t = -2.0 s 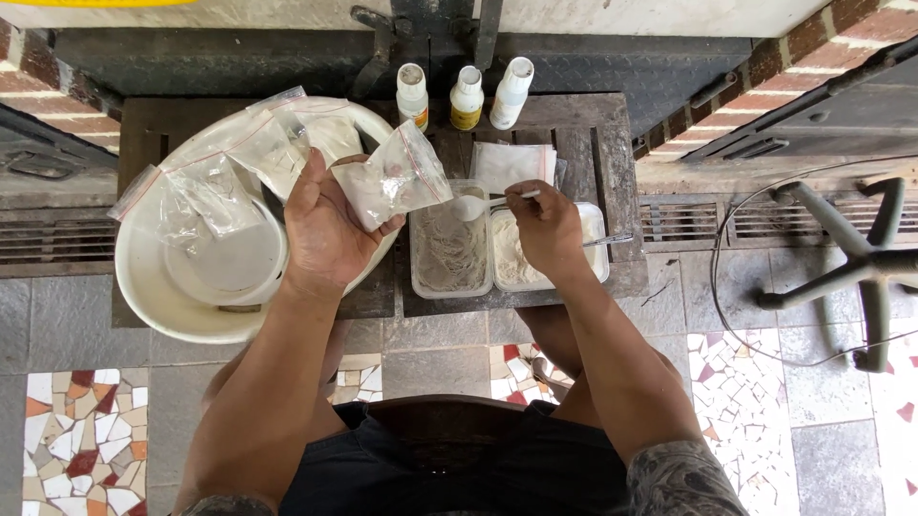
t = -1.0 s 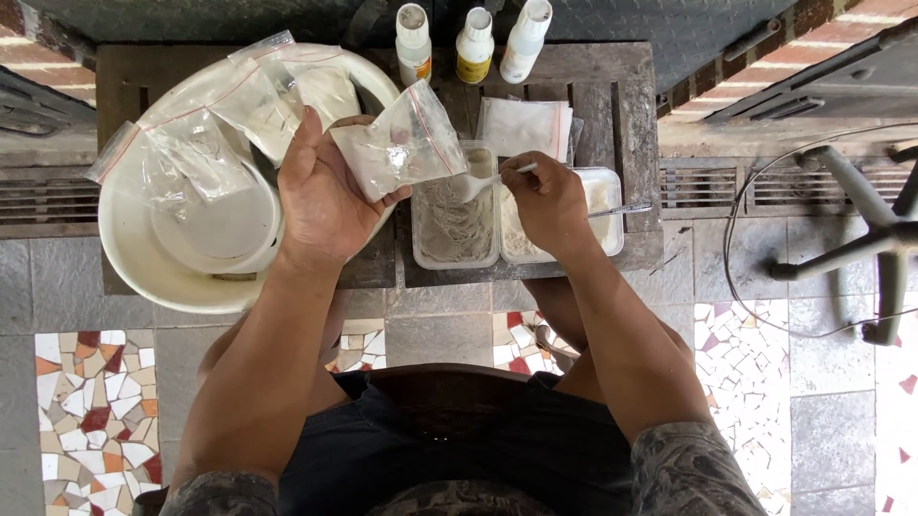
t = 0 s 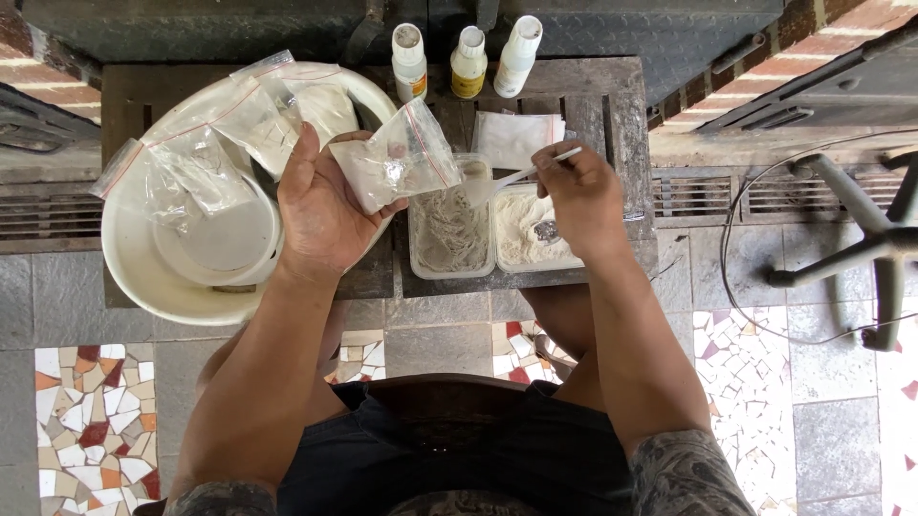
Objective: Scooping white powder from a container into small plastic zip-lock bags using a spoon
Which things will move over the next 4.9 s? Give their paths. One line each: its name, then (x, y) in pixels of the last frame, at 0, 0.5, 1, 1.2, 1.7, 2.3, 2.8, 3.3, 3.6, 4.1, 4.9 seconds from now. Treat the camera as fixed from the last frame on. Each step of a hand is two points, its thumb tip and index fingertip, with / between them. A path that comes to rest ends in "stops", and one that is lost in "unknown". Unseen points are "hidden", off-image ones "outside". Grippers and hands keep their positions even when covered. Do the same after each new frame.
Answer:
small clear zip-lock bag of powder: (396, 161) (403, 164) (412, 181) (414, 183) (434, 191) (441, 189) (407, 161) (388, 148) (376, 145) (385, 149) (397, 153)
white plastic spoon: (518, 175) (565, 157) (558, 158) (554, 159) (499, 184) (501, 182) (537, 159) (539, 154) (498, 178) (481, 182) (487, 203)
left hand: (304, 126)/(369, 138) (319, 128)/(376, 145) (334, 135)/(392, 154) (334, 135)/(395, 157) (358, 142)/(417, 163) (375, 151)/(419, 166) (337, 137)/(380, 145) (304, 127)/(353, 131) (299, 123)/(348, 127) (300, 124)/(354, 131) (307, 122)/(370, 131)
right hand: (547, 160)/(535, 164) (620, 138)/(604, 146) (603, 142)/(590, 147) (599, 142)/(587, 149) (532, 179)/(524, 177) (539, 181)/(530, 178) (592, 158)/(579, 155) (595, 151)/(589, 151) (523, 177)/(520, 175) (500, 179)/(496, 174) (504, 198)/(502, 192)

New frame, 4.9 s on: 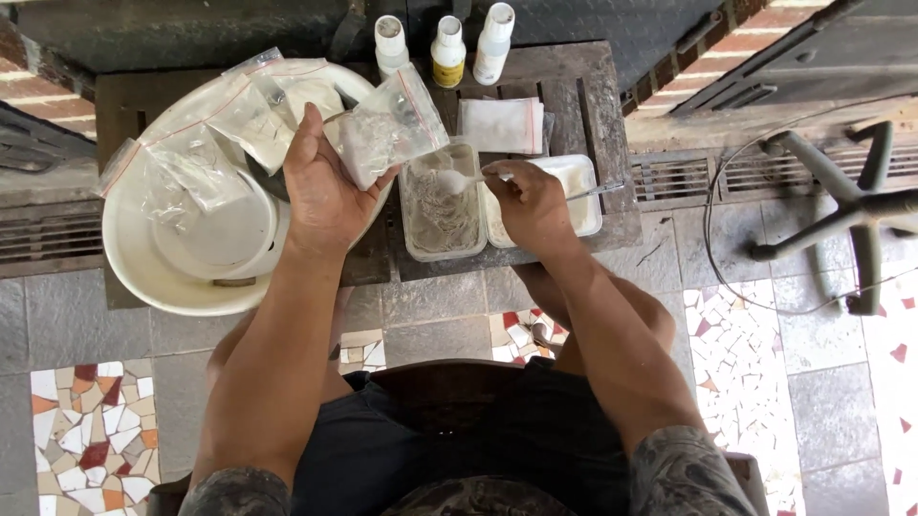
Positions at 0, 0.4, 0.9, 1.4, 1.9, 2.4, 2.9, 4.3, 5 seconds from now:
small clear zip-lock bag of powder: (387, 128) (399, 141) (386, 164) (388, 132) (386, 127) (379, 132) (380, 134) (402, 167) (427, 166)
white plastic spoon: (475, 179) (477, 169) (475, 174) (480, 165) (479, 162) (481, 155) (479, 162) (516, 136) (488, 147)
left hand: (302, 100)/(360, 109) (312, 118)/(370, 123) (309, 138)/(365, 143) (303, 105)/(356, 118) (296, 85)/(350, 103) (292, 92)/(343, 110) (295, 98)/(345, 115) (335, 124)/(380, 141) (360, 130)/(408, 154)
right hand: (491, 173)/(489, 168) (493, 164)/(491, 161) (497, 167)/(492, 158) (498, 155)/(495, 153) (495, 153)/(493, 152) (502, 148)/(497, 149) (498, 156)/(490, 155) (561, 118)/(546, 128) (526, 146)/(513, 148)

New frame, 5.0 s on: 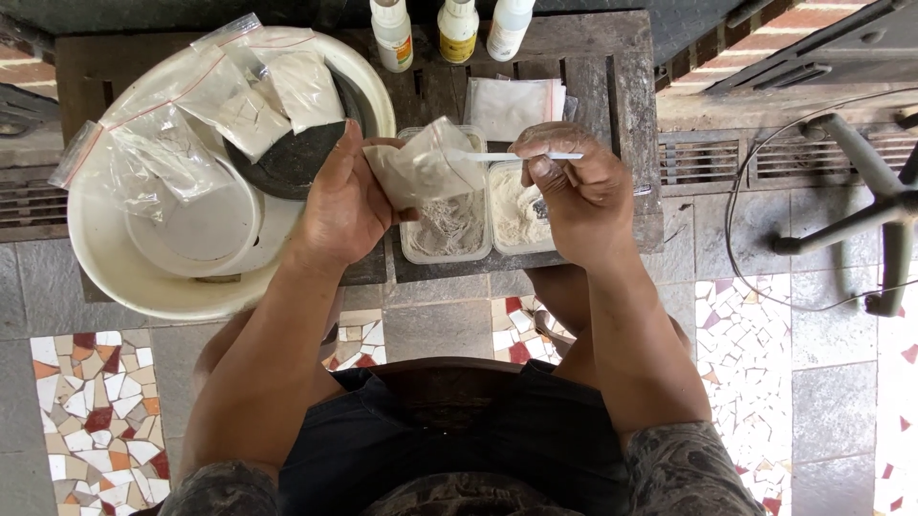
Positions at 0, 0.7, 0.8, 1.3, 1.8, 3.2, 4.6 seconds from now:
small clear zip-lock bag of powder: (425, 165) (367, 138) (369, 141) (377, 144) (380, 138) (418, 160) (388, 138)
white plastic spoon: (495, 156) (485, 147) (478, 150) (474, 158) (521, 135) (485, 156) (501, 150)
left hand: (346, 124)/(404, 149) (309, 108)/(348, 124) (317, 111)/(348, 133) (319, 114)/(348, 132) (321, 118)/(350, 138) (351, 129)/(384, 145) (326, 116)/(365, 128)
right hand: (540, 157)/(524, 158) (516, 155)/(519, 154) (507, 152)/(502, 151) (493, 158)/(485, 155) (569, 116)/(551, 121) (524, 156)/(513, 153) (529, 143)/(518, 144)

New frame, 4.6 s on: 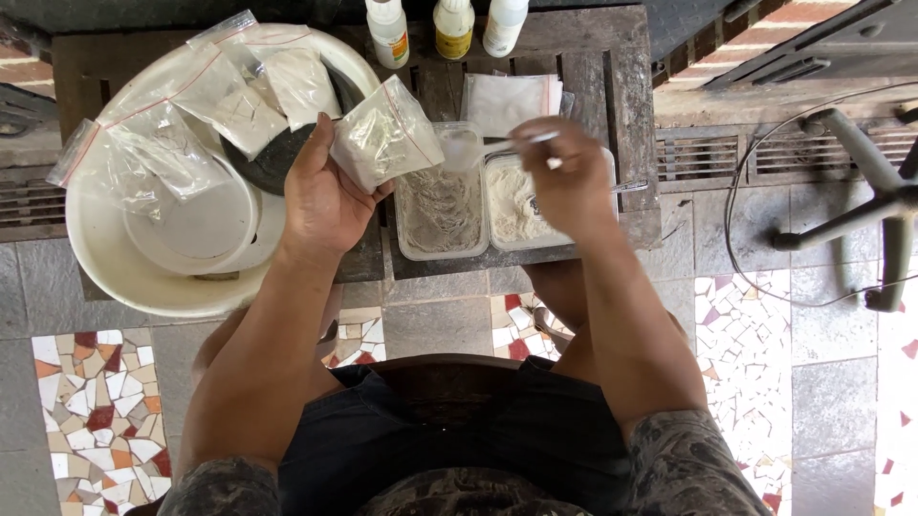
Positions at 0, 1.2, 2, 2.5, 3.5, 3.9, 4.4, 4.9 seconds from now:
small clear zip-lock bag of powder: (386, 135) (460, 156) (467, 180) (450, 157) (443, 158) (436, 164) (438, 165) (424, 158)
left hand: (323, 113)/(362, 125) (371, 139)/(409, 142) (400, 150)/(423, 152) (430, 180)/(444, 179) (432, 187)/(428, 150) (404, 163)/(419, 148) (383, 148)/(409, 137) (353, 128)/(387, 138)
right hand: (525, 139)/(515, 141) (466, 178)/(475, 181) (478, 188)/(484, 200) (483, 163)/(491, 170) (490, 157)/(498, 160) (483, 163)/(482, 167) (469, 170)/(469, 162) (502, 153)/(488, 141)

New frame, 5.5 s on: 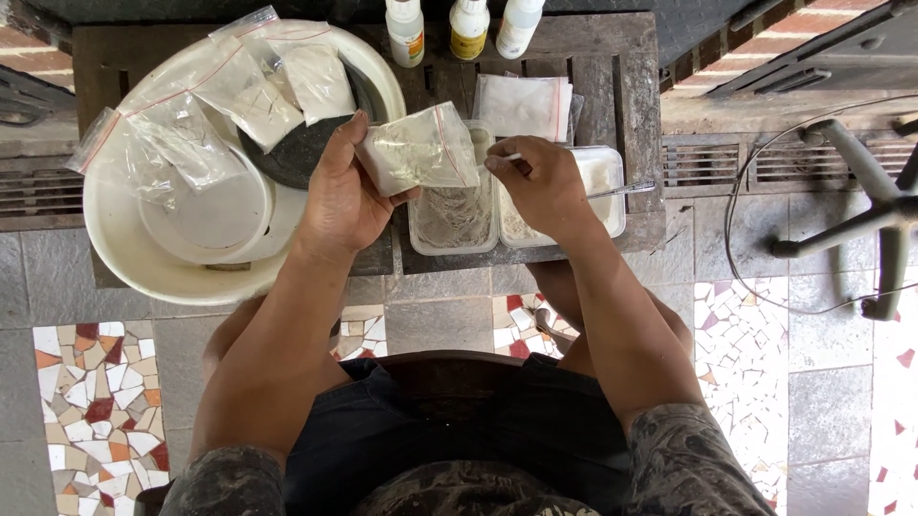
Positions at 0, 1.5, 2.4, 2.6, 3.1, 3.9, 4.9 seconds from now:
small clear zip-lock bag of powder: (419, 151) (396, 131) (404, 147) (406, 150) (423, 153) (415, 147) (434, 163)
white plastic spoon: (489, 161) (496, 143) (555, 133) (552, 131) (523, 147) (531, 131) hidden
left hand: (360, 112)/(392, 134) (331, 101)/(371, 116) (348, 106)/(377, 127) (348, 106)/(378, 130) (361, 115)/(396, 131) (341, 114)/(385, 127) (368, 123)/(413, 136)
right hand: (493, 154)/(491, 150) (521, 132)/(512, 138) (633, 108)/(611, 122) (623, 110)/(600, 120) (576, 137)/(555, 147) (604, 127)/(579, 130) (476, 178)/(480, 153)

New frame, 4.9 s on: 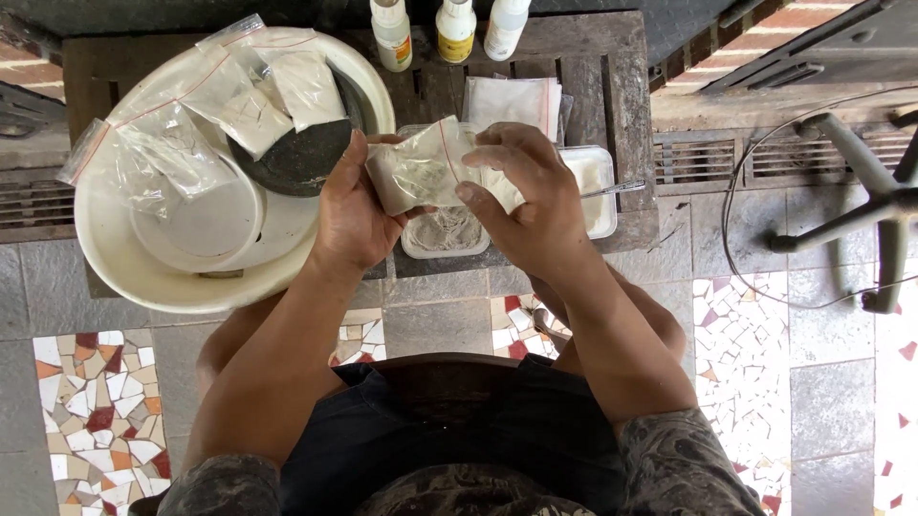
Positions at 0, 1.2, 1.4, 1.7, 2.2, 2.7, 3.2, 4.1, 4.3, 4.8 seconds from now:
small clear zip-lock bag of powder: (420, 168) (489, 166) (459, 181) (451, 164) (434, 148) (417, 134) (387, 122) stops
white plastic spoon: hidden hidden (489, 159) (489, 159) (489, 159) (489, 159) (468, 162) (462, 155) (461, 155) hidden
left hand: (354, 128)/(399, 140) (416, 156)/(432, 164) (408, 156)/(434, 163) (421, 190)/(462, 188) (389, 147)/(413, 138) (350, 129)/(380, 127) (313, 111)/(351, 108) (308, 111)/(346, 108) stops
right hand: (461, 182)/(464, 157) (512, 201)/(518, 205) (468, 199)/(471, 211) (490, 170)/(490, 181) (487, 159)/(496, 175) (533, 122)/(548, 118) (481, 154)/(474, 153) (482, 166)/(466, 154) (481, 167)/(468, 157) (465, 167)/(455, 157)

